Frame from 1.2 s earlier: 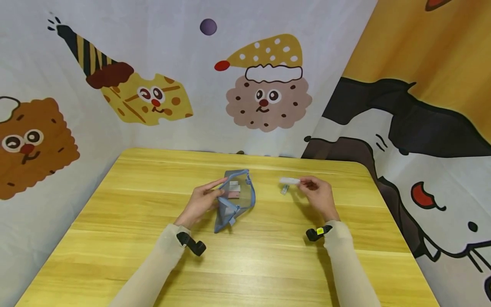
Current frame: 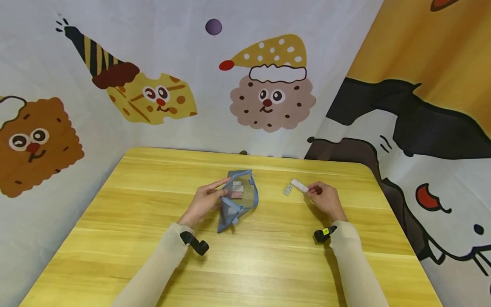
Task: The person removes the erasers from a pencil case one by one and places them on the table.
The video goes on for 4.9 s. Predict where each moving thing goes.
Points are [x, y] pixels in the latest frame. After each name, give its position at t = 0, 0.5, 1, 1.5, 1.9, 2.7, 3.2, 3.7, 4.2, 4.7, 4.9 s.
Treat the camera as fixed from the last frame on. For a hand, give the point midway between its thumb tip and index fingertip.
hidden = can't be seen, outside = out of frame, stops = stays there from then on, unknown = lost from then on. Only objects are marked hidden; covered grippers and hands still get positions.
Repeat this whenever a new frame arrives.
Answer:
right hand: [309, 191] [309, 191] [308, 187] [303, 184] [290, 184] [265, 190] [253, 195] [246, 197] [242, 197] stops

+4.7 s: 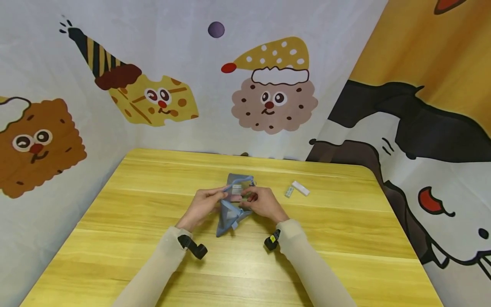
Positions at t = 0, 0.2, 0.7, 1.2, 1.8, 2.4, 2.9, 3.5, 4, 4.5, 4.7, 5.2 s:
pink eraser: [236, 198] [236, 198] [237, 200] [237, 200] [238, 199] [240, 196] [249, 192] [264, 190] [282, 190] [296, 193] [298, 196] [299, 200]
right hand: [241, 201] [241, 201] [241, 201] [240, 202] [241, 202] [244, 199] [253, 195] [269, 193] [287, 192] [302, 196] [305, 199] [306, 203]

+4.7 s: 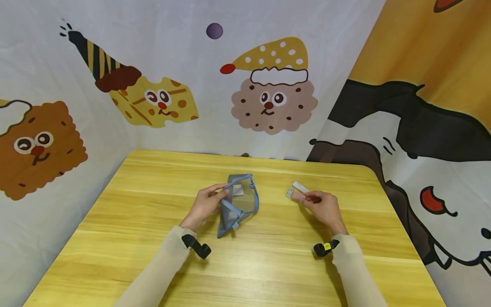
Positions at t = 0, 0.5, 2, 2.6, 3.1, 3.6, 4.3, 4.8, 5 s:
right hand: [305, 199] [306, 203] [299, 195] [287, 197] [275, 197] [262, 198] [248, 198] [244, 195] [243, 194]

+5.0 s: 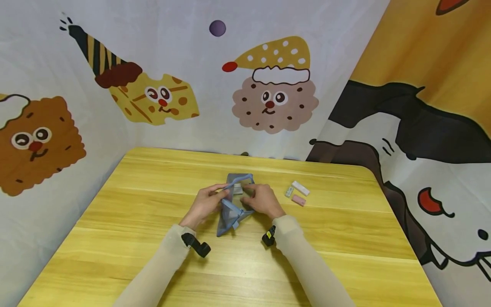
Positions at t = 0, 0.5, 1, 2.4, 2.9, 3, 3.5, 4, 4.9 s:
wide white eraser: [237, 191] [238, 192] [238, 194] [252, 193] [265, 193] [269, 194] [289, 192] [306, 193] [319, 197]
right hand: [243, 193] [241, 193] [241, 195] [257, 196] [271, 196] [274, 196] [294, 196] [312, 197] [325, 200]

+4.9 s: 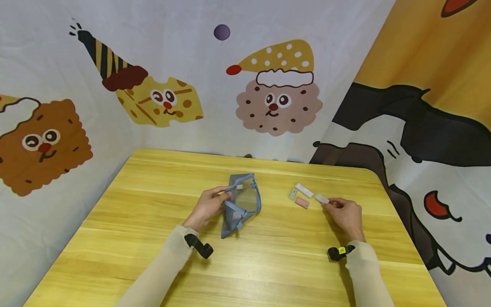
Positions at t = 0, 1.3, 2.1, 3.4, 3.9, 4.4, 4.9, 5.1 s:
right hand: [328, 202] [320, 194] [286, 193] [251, 195] [249, 195] [247, 193] stops

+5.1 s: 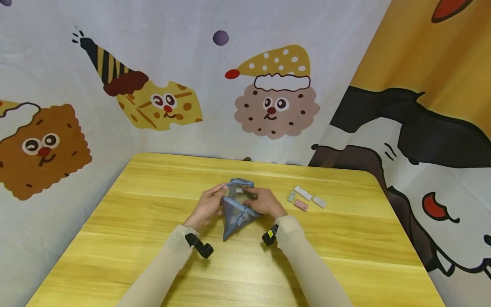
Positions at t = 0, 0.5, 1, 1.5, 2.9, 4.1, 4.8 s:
small slim white eraser: [239, 191] [241, 188] [242, 189] [243, 195] [278, 189] [315, 204] [315, 207]
right hand: [243, 195] [243, 194] [246, 193] [249, 198] [283, 194] [323, 208] [323, 211]

